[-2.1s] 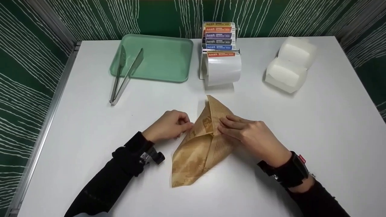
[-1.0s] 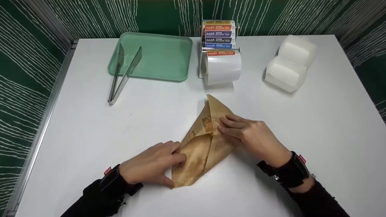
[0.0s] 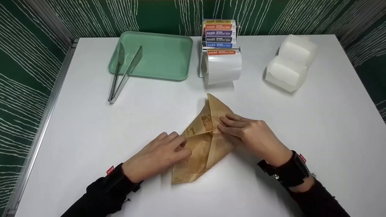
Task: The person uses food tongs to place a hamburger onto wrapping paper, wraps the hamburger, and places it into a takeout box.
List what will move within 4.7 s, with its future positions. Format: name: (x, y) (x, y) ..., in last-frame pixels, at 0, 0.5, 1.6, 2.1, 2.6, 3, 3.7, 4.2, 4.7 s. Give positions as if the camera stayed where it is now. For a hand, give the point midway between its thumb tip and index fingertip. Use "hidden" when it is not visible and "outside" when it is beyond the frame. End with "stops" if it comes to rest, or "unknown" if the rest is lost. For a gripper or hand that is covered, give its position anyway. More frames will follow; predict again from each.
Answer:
hamburger in brown wrapping paper: (207, 136) (213, 133) (224, 129) (224, 128) (226, 127) (227, 127) (222, 127) stops
left hand: (189, 152) (211, 142) (225, 123) (226, 123) (226, 121) (229, 118) (230, 117) (228, 114) (227, 112)
right hand: (230, 129) (230, 130) (238, 143) (233, 150) (238, 155) (242, 155) (230, 138) (232, 131) (231, 130)

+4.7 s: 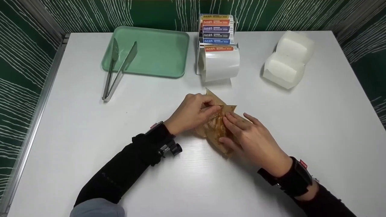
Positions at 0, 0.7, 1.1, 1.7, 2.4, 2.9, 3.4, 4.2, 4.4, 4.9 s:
hamburger in brown wrapping paper: (217, 125) (214, 123) (212, 123) (212, 123) (211, 124) (211, 123) (210, 124) (208, 124) (206, 124) (203, 126)
left hand: (225, 109) (211, 114) (199, 119) (198, 117) (193, 126) (193, 122) (192, 121) (189, 114) (188, 106) (213, 118)
right hand: (230, 128) (225, 124) (225, 124) (226, 128) (227, 131) (228, 134) (226, 136) (222, 134) (219, 131) (214, 130)

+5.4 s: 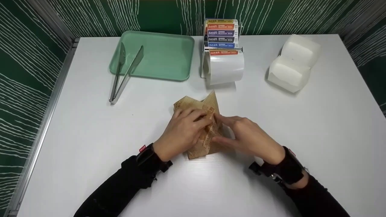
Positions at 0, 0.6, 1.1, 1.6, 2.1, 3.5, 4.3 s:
right hand: (222, 124) (253, 52) (245, 57) stops

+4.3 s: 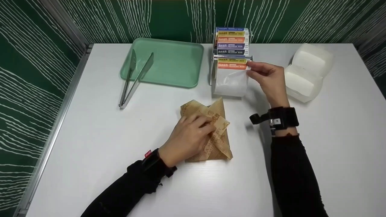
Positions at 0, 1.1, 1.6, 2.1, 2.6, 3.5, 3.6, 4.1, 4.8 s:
orange label sticker: (232, 66) (232, 67) (232, 67) (232, 66) (231, 64) (227, 62) (227, 70) (221, 108) (220, 119)
right hand: (254, 66) (254, 67) (254, 67) (255, 66) (255, 63) (254, 59) (256, 64) (242, 96) (236, 110)

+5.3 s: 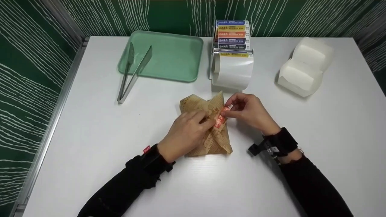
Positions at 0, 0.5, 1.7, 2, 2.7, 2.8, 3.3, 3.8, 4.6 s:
hamburger in brown wrapping paper: (207, 127) (208, 127) (208, 127) (208, 127) (204, 125) (202, 125) (197, 123) (191, 126) (186, 125)
orange label sticker: (221, 118) (221, 119) (220, 121) (221, 121) (215, 115) (212, 113) (197, 107) (193, 111) (187, 111)
white clamshell takeout box: (306, 67) (306, 67) (306, 67) (306, 67) (306, 67) (306, 67) (301, 84) (262, 119) (238, 137)
left hand: (220, 123) (221, 124) (223, 124) (222, 124) (217, 122) (215, 121) (210, 123) (204, 126) (192, 127)
right hand: (232, 110) (232, 110) (231, 114) (232, 114) (283, 77) (299, 76) (296, 112) (274, 156) (260, 181)

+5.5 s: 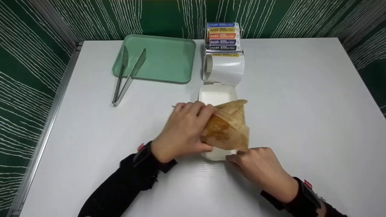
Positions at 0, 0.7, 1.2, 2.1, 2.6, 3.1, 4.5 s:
hamburger in brown wrapping paper: (217, 125) (223, 134) (223, 136) (223, 138) (221, 137) stops
orange label sticker: (214, 109) (216, 121) stops
left hand: (220, 129) (229, 138) stops
right hand: (239, 160) (254, 118) (239, 118) (252, 132) (247, 147) (251, 145) (249, 143)

